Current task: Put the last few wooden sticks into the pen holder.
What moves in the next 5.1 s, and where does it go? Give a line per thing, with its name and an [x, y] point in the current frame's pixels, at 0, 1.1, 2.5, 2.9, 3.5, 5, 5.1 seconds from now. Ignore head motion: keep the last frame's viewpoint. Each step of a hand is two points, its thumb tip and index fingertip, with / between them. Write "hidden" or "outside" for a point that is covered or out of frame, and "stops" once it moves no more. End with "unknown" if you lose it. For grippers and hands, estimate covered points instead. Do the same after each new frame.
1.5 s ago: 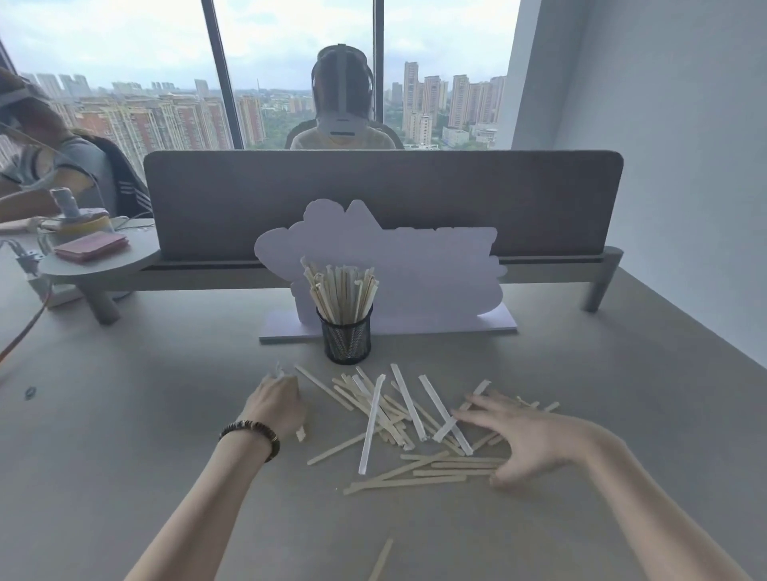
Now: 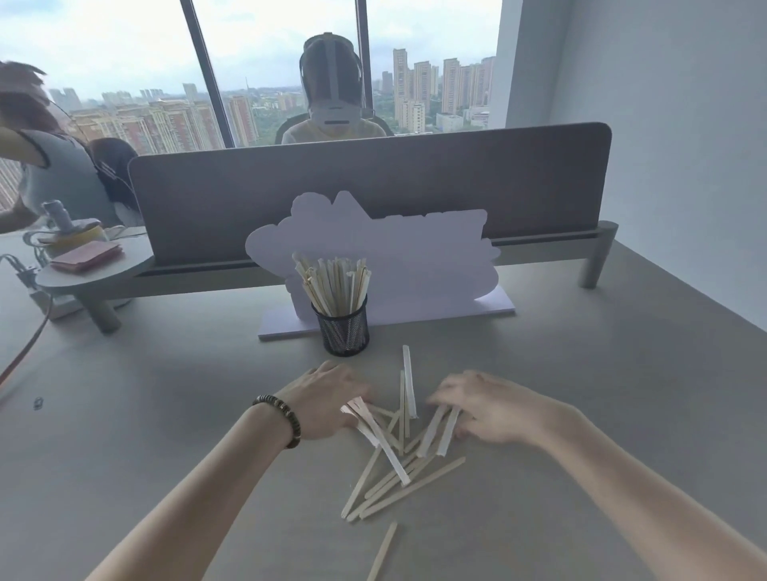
bunch of wooden sticks: [369, 419] [361, 426] [312, 353] [329, 364] [321, 383] [295, 385] [290, 378]
bunch of wooden sticks: [440, 429] [436, 419] [450, 358] [482, 345] [481, 385] [426, 326] [407, 297]
white paper-wrapped stick: hidden [379, 466] [293, 301] [341, 428] [356, 486] stops
left hand: [362, 413]/[374, 392] [336, 430]/[344, 418] [339, 340]/[331, 371] [355, 352]/[336, 392] [342, 341]/[325, 391] [292, 372]/[292, 373] [285, 364]/[285, 368]
right hand: [455, 422]/[424, 398] [452, 424]/[449, 415] [454, 368]/[469, 387] [451, 322]/[483, 361] [451, 327]/[484, 371] [429, 299]/[432, 308] [410, 267]/[414, 277]

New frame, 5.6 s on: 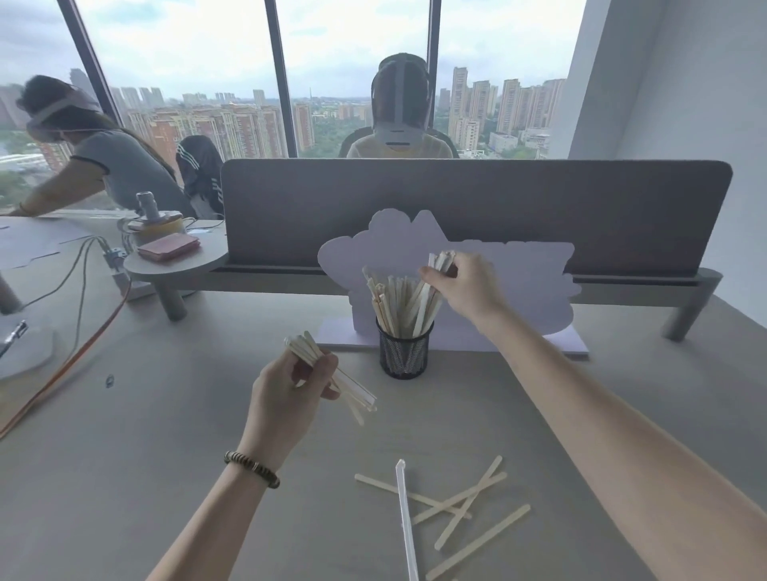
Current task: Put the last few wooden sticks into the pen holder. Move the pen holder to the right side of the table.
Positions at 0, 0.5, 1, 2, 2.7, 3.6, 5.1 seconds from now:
bunch of wooden sticks: [332, 374] [343, 340] [360, 298] [395, 306] hidden hidden hidden
bunch of wooden sticks: [430, 297] [419, 312] hidden hidden hidden hidden hidden
white paper-wrapped stick: [406, 523] [406, 523] [406, 523] [406, 523] [406, 523] [406, 523] [409, 449]
small bunch of wooden sticks: [469, 510] [469, 510] [469, 510] [469, 510] [469, 510] [459, 527] [494, 481]
left hand: [331, 357]/[329, 366] [338, 325]/[339, 329] [360, 284]/[362, 290] [404, 305]/[390, 307] [342, 301]/[353, 297] [432, 556]/[397, 483] [390, 487]/[391, 497]
right hand: [421, 268]/[441, 287] [406, 297]/[420, 270] [420, 299]/[422, 268] [459, 357]/[451, 353] [414, 321]/[416, 327] [488, 570]/[449, 489] [551, 510]/[503, 492]

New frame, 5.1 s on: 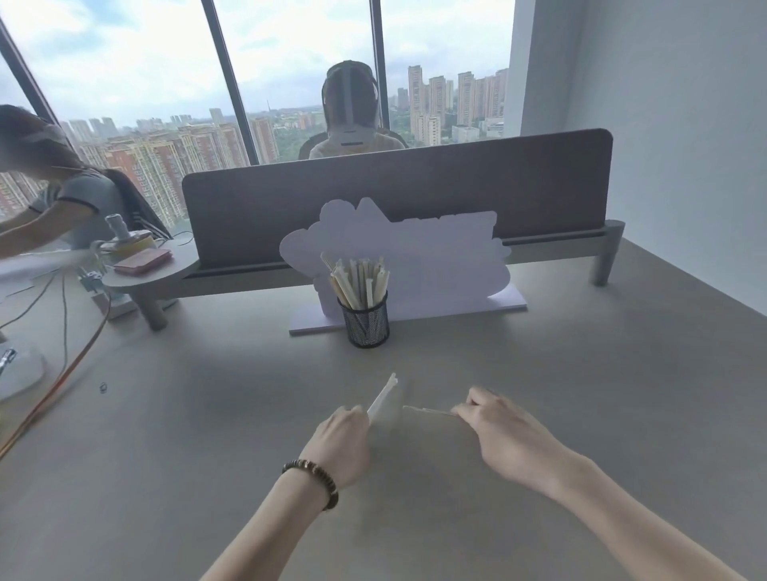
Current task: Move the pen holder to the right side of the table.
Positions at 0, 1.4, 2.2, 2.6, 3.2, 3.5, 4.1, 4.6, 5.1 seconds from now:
white paper-wrapped stick: [379, 404] [351, 404] [339, 391] [310, 324] [324, 288] [328, 283] [332, 255] [351, 282] hidden
small bunch of wooden sticks: [446, 412] [453, 397] [428, 317] [385, 246] [381, 275] [378, 286] hidden hidden hidden
left hand: [358, 427]/[359, 434] [347, 379]/[367, 374] [325, 373]/[321, 368] [289, 310]/[286, 308] [310, 271]/[307, 269] [322, 268]/[308, 263] [324, 239]/[315, 242] [348, 271]/[343, 284] [343, 271]/[349, 270]
right hand: [488, 422]/[452, 418] [446, 376]/[424, 379] [424, 309]/[428, 309] [385, 236]/[389, 236] [375, 269]/[383, 276] [378, 254]/[378, 241] [402, 247]/[388, 243] [421, 273]/[408, 269] [413, 278]/[402, 275]

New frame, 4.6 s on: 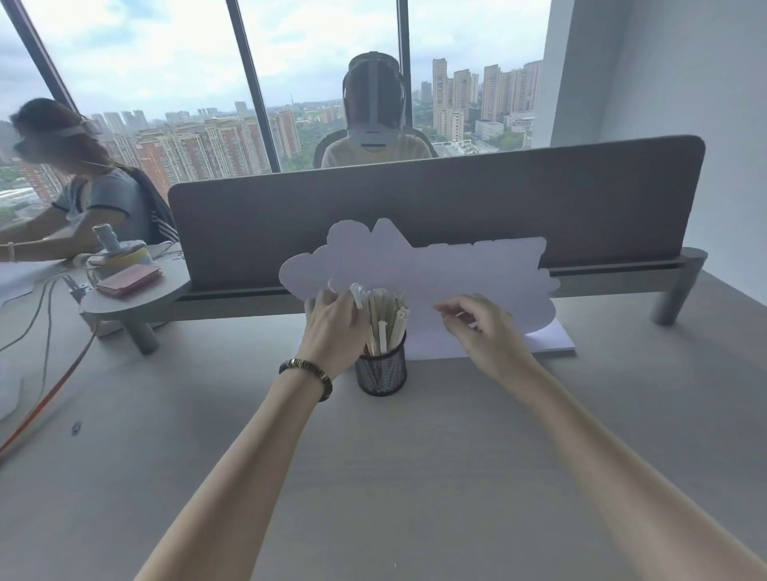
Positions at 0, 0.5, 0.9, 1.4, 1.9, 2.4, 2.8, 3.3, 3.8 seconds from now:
black mesh pen holder: [381, 369] [381, 369] [381, 369] [381, 368] [400, 380] [532, 397] [658, 400] [728, 386] [731, 377]
left hand: [359, 308]/[352, 325] [353, 309]/[360, 308] [335, 343]/[329, 314] [372, 375]/[364, 343] [379, 380]/[388, 353] [506, 390]/[531, 365] [627, 390]/[656, 369] [701, 383]/[724, 354] [701, 395]/[709, 339]
right hand: [449, 315]/[433, 309] [439, 323]/[425, 316] [396, 366]/[414, 331] [380, 372]/[397, 332] [408, 381]/[411, 351] [547, 400]/[541, 367] [677, 404]/[667, 367] [747, 388]/[735, 356] [751, 378]/[746, 349]

